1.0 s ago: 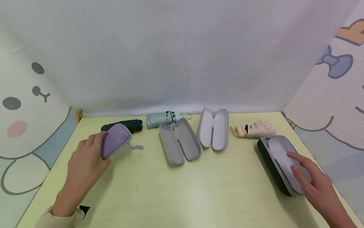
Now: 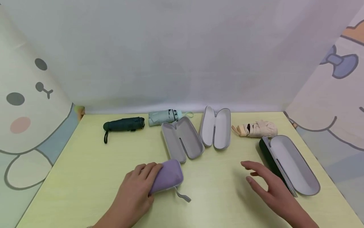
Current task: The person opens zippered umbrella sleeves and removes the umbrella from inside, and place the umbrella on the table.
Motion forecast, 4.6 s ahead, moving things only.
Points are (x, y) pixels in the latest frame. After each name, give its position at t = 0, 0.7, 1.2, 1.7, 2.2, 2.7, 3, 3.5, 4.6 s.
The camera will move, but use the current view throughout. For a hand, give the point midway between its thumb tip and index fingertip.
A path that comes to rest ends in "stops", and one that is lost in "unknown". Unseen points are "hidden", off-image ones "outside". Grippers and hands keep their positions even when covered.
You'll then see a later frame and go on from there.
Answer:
purple zippered umbrella case: (161, 178) (181, 191) stops
left hand: (156, 182) (179, 194) (180, 193) (183, 195) (184, 196) (184, 195) (183, 195) (184, 196) (183, 198)
right hand: (246, 174) (211, 189) (207, 201) (201, 211) (203, 209) (207, 206) (208, 203) (210, 201) (211, 194)

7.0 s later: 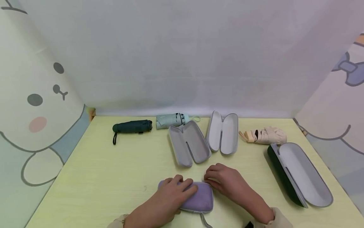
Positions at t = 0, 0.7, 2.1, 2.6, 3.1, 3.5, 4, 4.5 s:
purple zippered umbrella case: (186, 196) (188, 196) (192, 198) stops
left hand: (188, 203) (189, 199) (195, 190) (198, 218) (199, 225) stops
right hand: (206, 185) (211, 194) outside outside outside (206, 224) (209, 220) (210, 216)

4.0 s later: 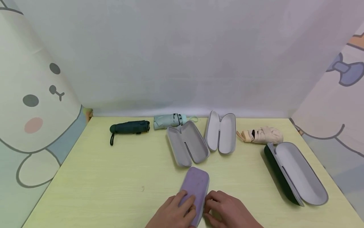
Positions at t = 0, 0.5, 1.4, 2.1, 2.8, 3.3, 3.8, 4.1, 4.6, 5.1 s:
purple zippered umbrella case: (191, 197) (191, 197) (191, 197) (190, 195) (189, 190) stops
left hand: (195, 222) (196, 222) (194, 218) (189, 221) (179, 210) (177, 207) stops
right hand: (206, 220) (208, 215) (212, 201) (213, 201) (217, 198) (219, 198) (220, 198) (220, 196) (221, 194) (218, 187)

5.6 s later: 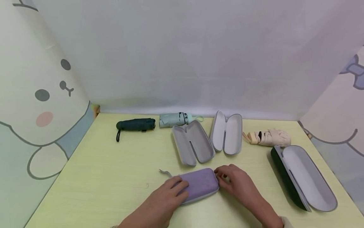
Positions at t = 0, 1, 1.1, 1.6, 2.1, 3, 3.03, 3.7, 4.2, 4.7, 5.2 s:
purple zippered umbrella case: (192, 187) (186, 186) (185, 186) (178, 188) stops
left hand: (182, 206) (171, 187) (172, 186) (179, 190) stops
right hand: (218, 179) (213, 199) (212, 202) (202, 214) (203, 214) (203, 208) (203, 208) (199, 201) (199, 197) (197, 192) (194, 188)

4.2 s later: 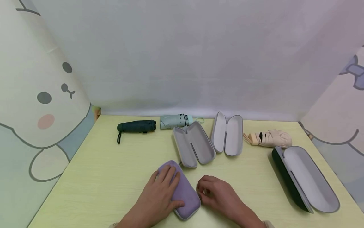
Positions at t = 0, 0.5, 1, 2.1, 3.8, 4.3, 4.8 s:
right hand: (200, 198) (198, 194) (195, 189) (194, 194) (189, 179) (188, 179) (181, 199)

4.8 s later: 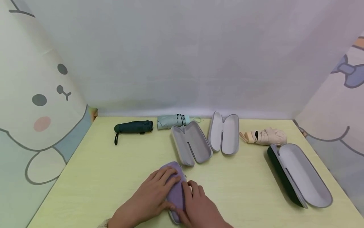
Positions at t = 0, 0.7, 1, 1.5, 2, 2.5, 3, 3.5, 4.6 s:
folded lavender umbrella: hidden hidden (173, 196) (173, 196) (170, 194) (167, 192) (167, 192) (164, 187) (158, 174)
left hand: (179, 196) (173, 187) (166, 180) (172, 181) (174, 186) (172, 181) (173, 179) (174, 177) (164, 166)
right hand: (180, 198) (178, 201) (182, 196) (188, 191) (188, 193) (186, 194) (184, 194) stops

